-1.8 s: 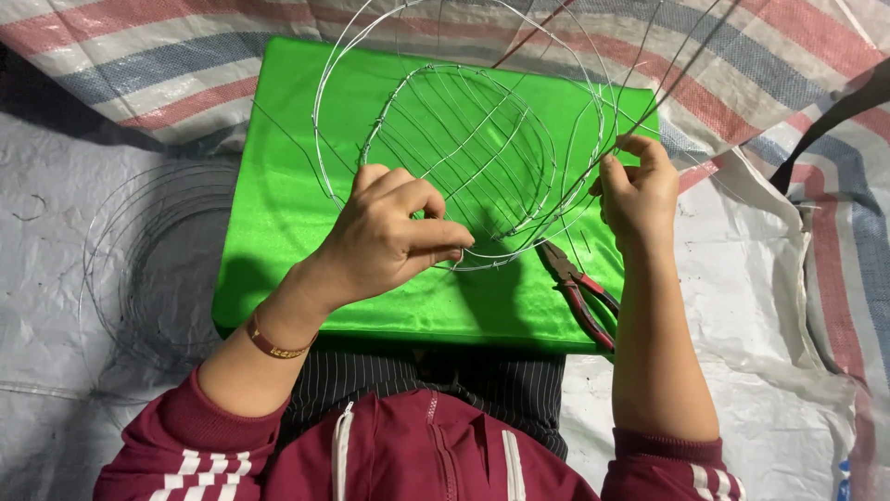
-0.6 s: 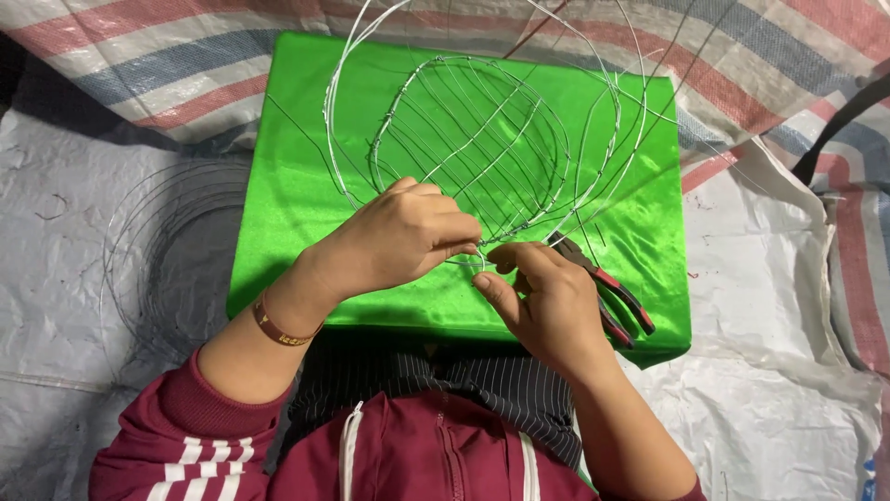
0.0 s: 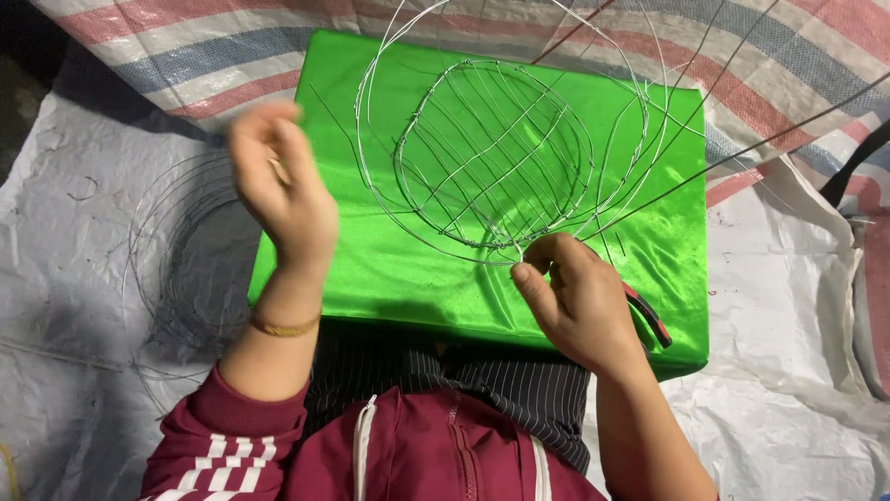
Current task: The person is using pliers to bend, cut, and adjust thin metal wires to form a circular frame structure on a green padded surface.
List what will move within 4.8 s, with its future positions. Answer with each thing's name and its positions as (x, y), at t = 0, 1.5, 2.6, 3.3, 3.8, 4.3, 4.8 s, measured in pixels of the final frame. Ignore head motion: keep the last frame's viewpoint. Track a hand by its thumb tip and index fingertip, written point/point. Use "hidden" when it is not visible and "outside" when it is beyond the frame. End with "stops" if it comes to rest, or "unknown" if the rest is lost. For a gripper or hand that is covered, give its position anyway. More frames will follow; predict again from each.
round wire basket frame: (494, 150) (494, 141) (517, 129) (518, 134) (520, 137) stops
left hand: (287, 125)/(295, 111) (372, 96)/(385, 84) outside outside outside outside outside
right hand: (514, 271)/(527, 260) (493, 241)/(508, 264) (470, 251)/(486, 263) (470, 248)/(491, 260) (476, 242)/(496, 257) (504, 214)/(518, 231) (496, 214)/(517, 238)

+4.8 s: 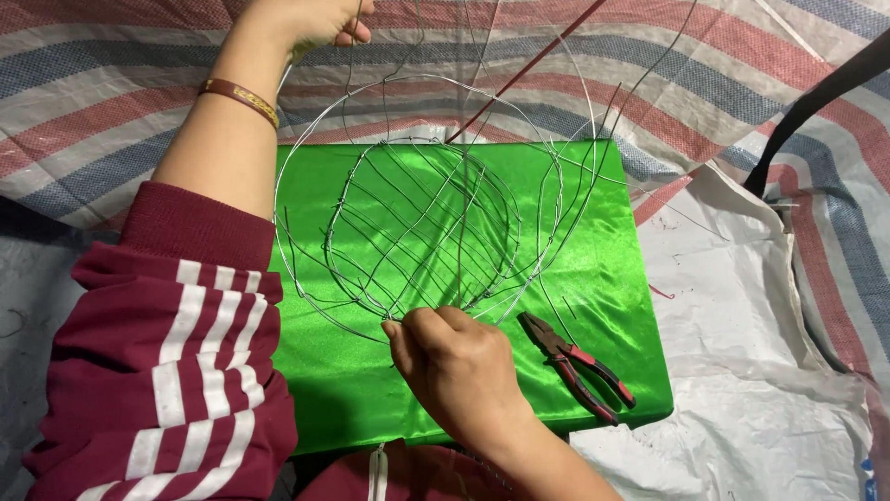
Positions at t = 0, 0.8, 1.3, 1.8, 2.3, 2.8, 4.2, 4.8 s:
round wire basket frame: (423, 225) (413, 226) (410, 236) (378, 252) (365, 256) (366, 251) (381, 245) (382, 243)
left hand: (361, 2)/(368, 12) (295, 62)/(329, 37) (305, 99)/(314, 44) (149, 309)/(155, 298) (278, 299)/(275, 278) (225, 212)/(256, 211) (398, 346)/(377, 351) (389, 321)/(373, 334)
right hand: (397, 323)/(421, 345) (393, 338)/(418, 356) (394, 336)/(420, 357) (390, 357)/(421, 366) (404, 341)/(421, 346) (400, 340)/(420, 350) (467, 317)/(479, 296) (472, 308)/(494, 297)

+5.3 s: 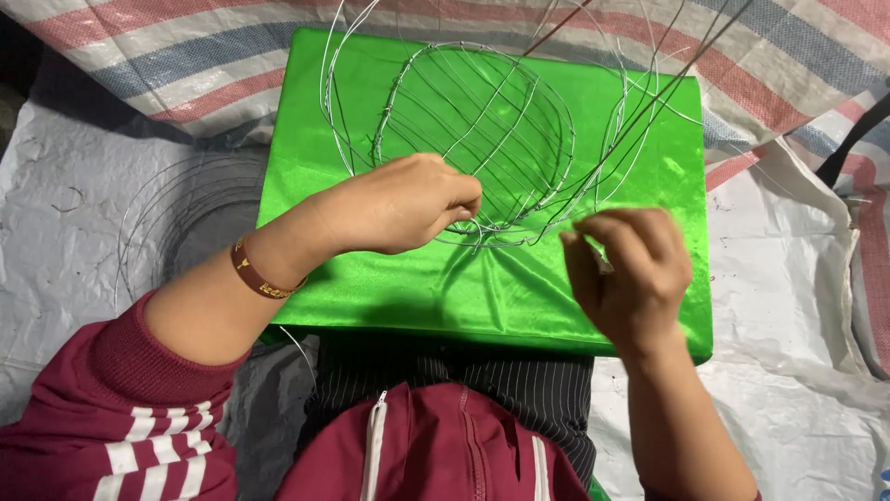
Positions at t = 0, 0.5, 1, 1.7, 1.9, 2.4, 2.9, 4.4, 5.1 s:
left hand: (463, 209)/(455, 217) (478, 219)/(467, 225) (481, 233)/(480, 243) (471, 232)/(485, 250) (468, 234)/(484, 252) (475, 239)/(489, 255) (471, 240)/(478, 260) (459, 229)/(455, 240) (449, 220)/(456, 218)
right hand: (574, 230)/(575, 227) (495, 243)/(503, 233) (489, 263)/(506, 245) (488, 264)/(517, 248) (491, 262)/(520, 249) (500, 262)/(520, 261) (523, 260)/(510, 234) (649, 12)/(653, 16) (634, 34)/(632, 43)

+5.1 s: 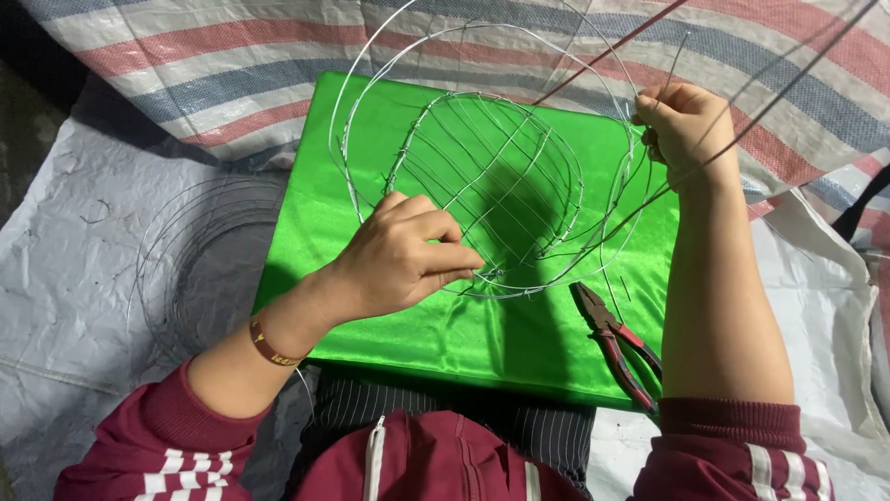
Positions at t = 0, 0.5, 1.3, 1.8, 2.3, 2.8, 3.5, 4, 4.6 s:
round wire basket frame: (485, 181) (482, 181) (477, 177) (478, 181) (479, 183) (480, 177) (469, 179) stops
left hand: (459, 266)/(467, 265) (467, 262)/(472, 262) (469, 257)/(460, 252) (476, 242)/(460, 245) (472, 247)/(459, 259) (473, 241)/(455, 239) (486, 268)/(481, 211) (452, 235)/(478, 207) (457, 232)/(478, 212)
right hand: (644, 93)/(642, 100) (698, 82)/(690, 81) (468, 285)/(477, 252) (469, 276)/(478, 244) (470, 272)/(477, 255) (472, 272)/(488, 259) (488, 265)/(470, 240) (483, 264)/(471, 240) (481, 259)/(472, 243)

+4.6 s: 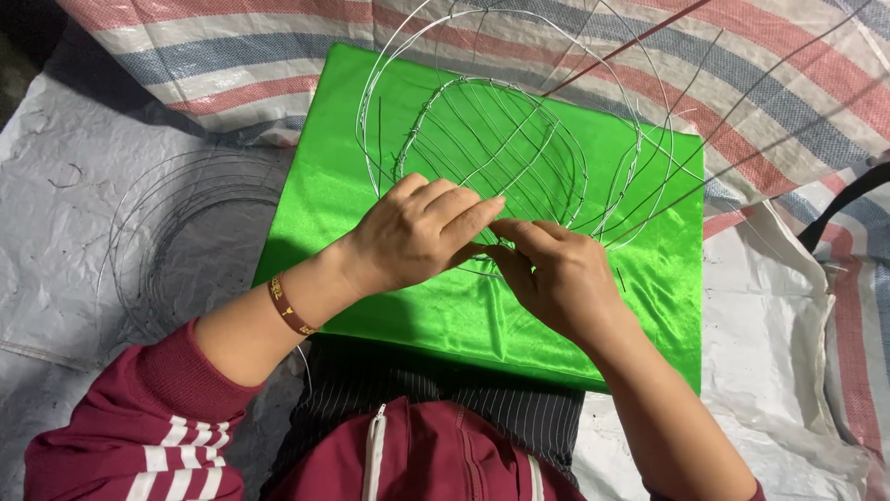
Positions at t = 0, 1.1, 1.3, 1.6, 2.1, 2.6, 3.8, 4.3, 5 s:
left hand: (479, 216)/(501, 198) (468, 200)/(476, 198) (473, 202)/(478, 196) (468, 202)/(477, 195) (475, 203)/(478, 192) (459, 200)/(469, 197) (479, 205)/(477, 207) (473, 223)/(476, 227) (474, 216)/(478, 222)
right hand: (498, 245)/(491, 229) (508, 242)/(505, 212) (512, 236)/(504, 219) (517, 225)/(499, 223) (512, 232)/(498, 225) (504, 228)/(491, 221) (493, 234)/(490, 226) (496, 241)/(496, 256) (514, 232)/(495, 231)

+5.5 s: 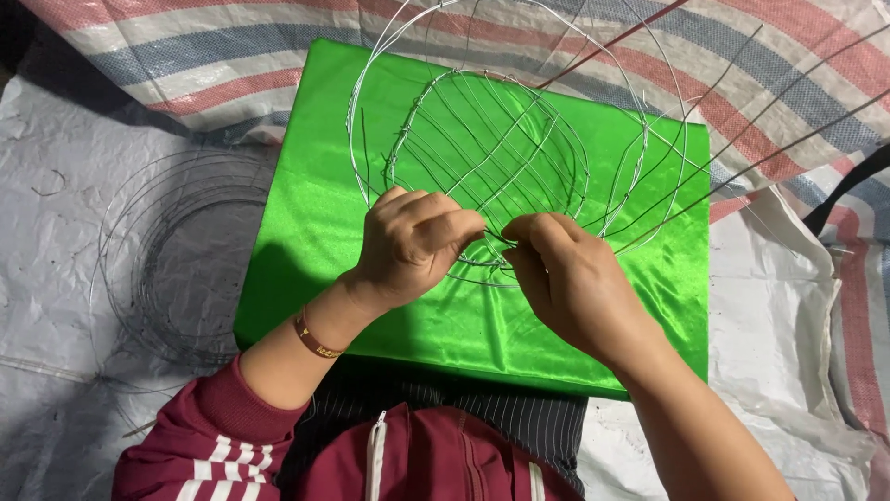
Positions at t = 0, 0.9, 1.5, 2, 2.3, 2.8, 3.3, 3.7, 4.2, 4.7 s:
round wire basket frame: (488, 164) (491, 166) (484, 163) (487, 166) (486, 166) (492, 163) (506, 164) (504, 165) stops
left hand: (478, 219)/(483, 225) (489, 223)/(479, 219) (498, 231)/(497, 225) (496, 242)/(505, 251) (488, 252)/(496, 256) (508, 252)/(522, 264) (505, 256)/(523, 272) (508, 262)/(528, 270) (509, 267)/(524, 279) (512, 270)/(517, 282)
right hand: (516, 243)/(510, 231) (515, 234)/(504, 231) (537, 255)/(543, 261) (504, 266)/(536, 253) (510, 285)/(533, 247) (524, 282)/(559, 259) (495, 266)/(548, 262) (513, 261)/(543, 274) (525, 255)/(542, 283) (529, 259)/(545, 288)

